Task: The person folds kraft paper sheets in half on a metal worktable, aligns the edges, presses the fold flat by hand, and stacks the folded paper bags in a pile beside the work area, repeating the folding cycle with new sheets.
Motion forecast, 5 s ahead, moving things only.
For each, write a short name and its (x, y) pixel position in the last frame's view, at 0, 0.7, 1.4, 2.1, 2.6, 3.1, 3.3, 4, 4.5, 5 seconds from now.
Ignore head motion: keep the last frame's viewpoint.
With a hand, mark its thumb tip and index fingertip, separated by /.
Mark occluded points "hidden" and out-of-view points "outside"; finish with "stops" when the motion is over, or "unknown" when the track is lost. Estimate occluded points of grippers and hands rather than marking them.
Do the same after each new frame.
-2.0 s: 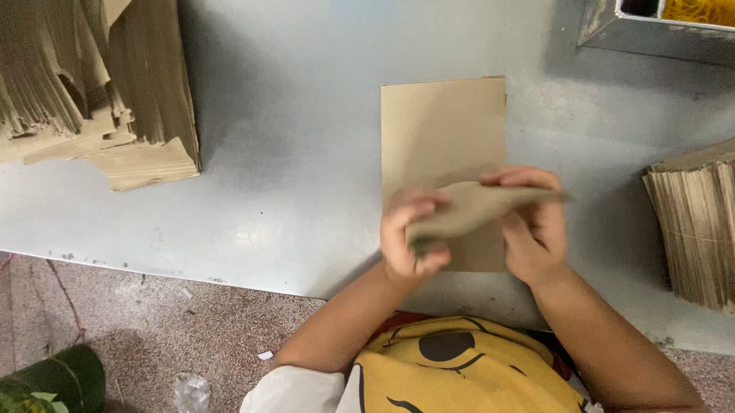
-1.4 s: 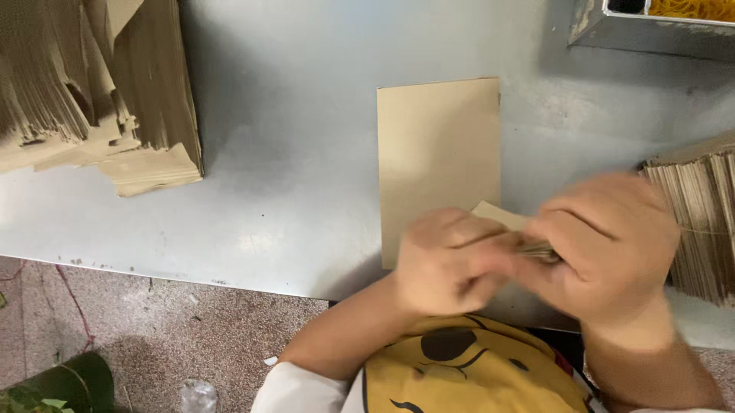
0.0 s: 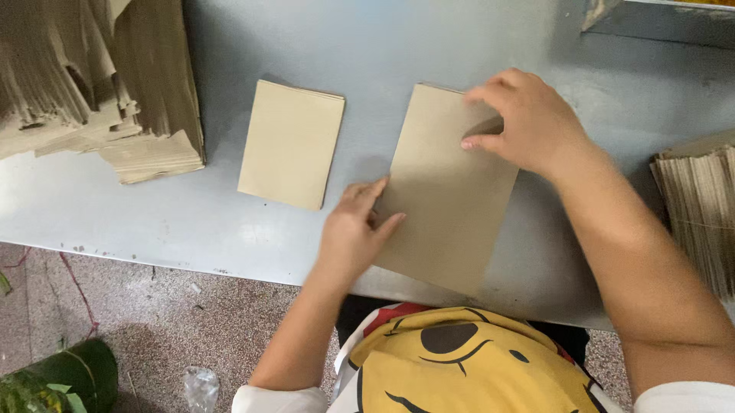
stack of flat kraft sheets: (448, 189) (461, 218) stops
kraft paper sheet: (448, 189) (461, 185) (463, 177) (465, 149) (461, 147) (459, 144) (457, 147) (464, 154) (299, 152) (309, 148)
left hand: (397, 218)/(382, 181) (427, 286)/(425, 260) (410, 283)/(425, 274) (407, 181)/(390, 147) (415, 168)/(410, 152) (424, 198)/(412, 156) (408, 201)/(392, 163) (430, 190)/(426, 181) (284, 155)/(233, 119) (299, 209)/(307, 181)
right hand: (467, 145)/(469, 99) (472, 290)/(465, 252) (490, 273)/(488, 262) (518, 190)/(532, 183) (509, 188)/(520, 142) (436, 242)/(435, 192) (487, 237)/(493, 184) (442, 252)/(439, 231) (477, 293)/(468, 258) (487, 282)/(479, 265)

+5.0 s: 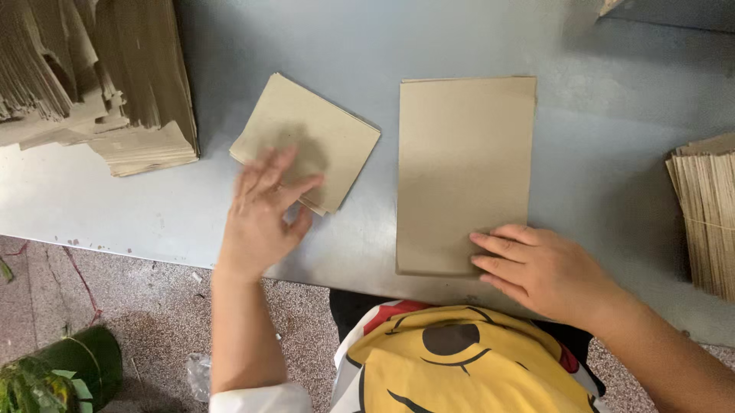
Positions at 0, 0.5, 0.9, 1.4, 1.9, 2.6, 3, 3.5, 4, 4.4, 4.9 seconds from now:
kraft paper sheet: (307, 141) (292, 136) (292, 136) (292, 136) (292, 136) (292, 136) (292, 136) hidden hidden hidden hidden
kraft paper sheet: (465, 174) (462, 166) (470, 211) (465, 176) (468, 179) (468, 183) (459, 166) (301, 138) stops
left hand: (297, 203)/(305, 175) (342, 211)/(351, 167) (394, 239)/(407, 227) (402, 213)/(402, 183) (427, 239)/(426, 210) (409, 265)/(416, 224) (396, 213)/(411, 193) (346, 226)/(338, 207) (423, 291)/(425, 264) (418, 272)/(420, 263) (415, 279)/(413, 268)
right hand: (489, 279)/(481, 260) (501, 257)/(506, 250) (534, 311)/(512, 231) (516, 216)/(536, 160) (528, 207)/(527, 200) (512, 287)/(524, 223) (498, 293)/(499, 268) (508, 278)/(505, 267) (501, 278)/(495, 263) (493, 295)/(483, 257) (500, 287)/(482, 255)

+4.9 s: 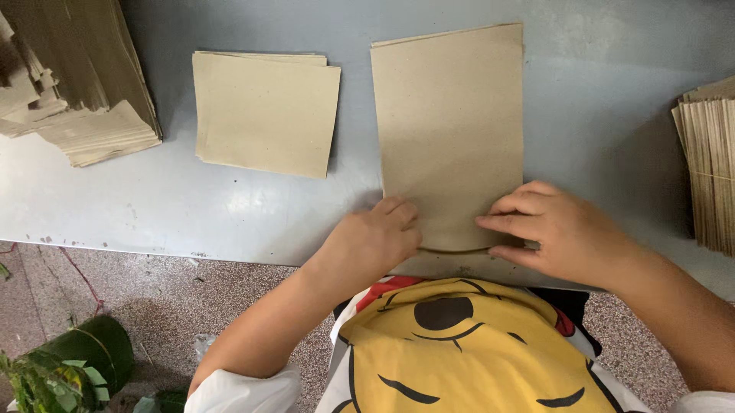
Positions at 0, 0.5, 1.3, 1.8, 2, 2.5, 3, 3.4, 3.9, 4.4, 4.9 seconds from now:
kraft paper sheet: (449, 140) (451, 144) (446, 94) (444, 96) (448, 92) (438, 97) (447, 88) (277, 112) stops
left hand: (409, 251)/(407, 240) (406, 262)/(416, 231) (396, 149)/(340, 87) (404, 139)/(396, 115) (415, 164)/(399, 115) (391, 155)/(406, 125) (386, 150)/(403, 121) (287, 174)/(283, 159) (420, 250)/(422, 240) (418, 259)/(420, 225) (386, 212)/(400, 196)
right hand: (496, 253)/(476, 222) (524, 257)/(504, 244) (507, 141)/(517, 82) (504, 119)/(516, 57) (437, 188)/(437, 160) (499, 180)/(502, 148) (480, 260)/(473, 223) (484, 254)/(477, 228) (474, 261)/(467, 219) (483, 259)/(465, 222) (505, 258)/(468, 216)

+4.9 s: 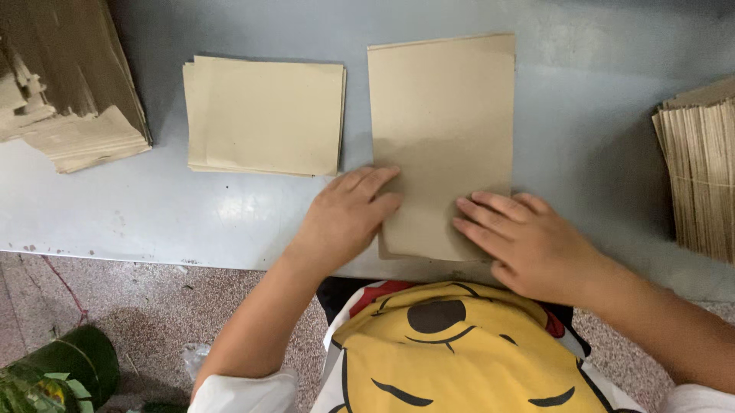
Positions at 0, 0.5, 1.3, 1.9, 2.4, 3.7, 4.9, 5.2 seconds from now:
kraft paper sheet: (442, 149) (451, 137) (442, 132) (445, 129) (367, 96) (276, 113) (276, 113) hidden
kraft paper sheet: hidden hidden hidden hidden (450, 164) (444, 100) (439, 90) (288, 103)
left hand: (378, 218)/(392, 202) (396, 164)/(370, 112) (406, 190)/(373, 142) (418, 190)/(426, 174) (295, 141)/(318, 109) (398, 120)/(384, 84) (421, 152)/(430, 129) (287, 145)/(292, 122)
right hand: (496, 263)/(459, 221) (505, 162)/(546, 92) (474, 227)/(477, 176) (464, 259)/(462, 231) (473, 258)/(482, 242) (503, 127)/(536, 68) (458, 253)/(458, 229) (462, 249)/(459, 227)

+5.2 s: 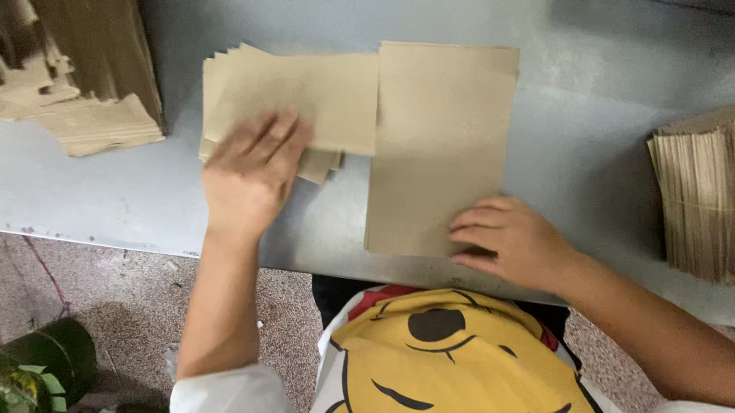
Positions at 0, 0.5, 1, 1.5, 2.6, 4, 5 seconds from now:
stack of flat kraft sheets: (440, 150) (440, 150) (440, 150) (457, 170) (446, 225) stops
kraft paper sheet: (304, 104) (292, 55) stops
kraft paper sheet: (440, 150) (449, 146) (448, 143) (460, 163) (454, 133) (291, 123) (286, 119)
left hand: (295, 146)/(303, 124) (398, 256)/(396, 239) (389, 247)/(393, 236) (393, 233)/(409, 215) (421, 182)/(397, 133) (291, 186)/(285, 159) (416, 279)/(424, 258)
right hand: (459, 260)/(457, 238) (464, 260)/(461, 245) (466, 254)/(464, 244) (503, 297)/(484, 228) (445, 217)/(441, 175) (479, 276)/(478, 268) (473, 291)/(468, 265)

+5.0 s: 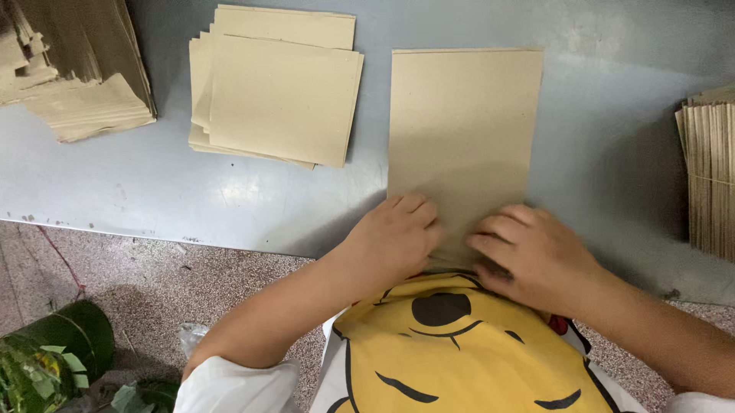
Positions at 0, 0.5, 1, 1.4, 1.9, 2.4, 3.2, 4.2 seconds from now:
kraft paper sheet: (461, 158) (458, 143) (453, 119) (449, 113) (456, 113) (455, 112) (298, 102) (258, 78)
kraft paper sheet: hidden hidden hidden hidden hidden hidden (459, 146) (472, 117)
left hand: (421, 262)/(428, 240) (399, 229)/(414, 194) (403, 147)/(396, 99) (402, 136)/(404, 121) (417, 169)/(414, 128) (424, 188)/(412, 171) (257, 151)/(255, 143) (407, 150)/(404, 138)
right hand: (479, 273)/(474, 247) (493, 241)/(487, 227) (502, 152)/(553, 82) (496, 136)/(522, 87) (436, 220)/(437, 166) (484, 247)/(486, 208) (478, 256)/(470, 219) (513, 183)/(525, 118)

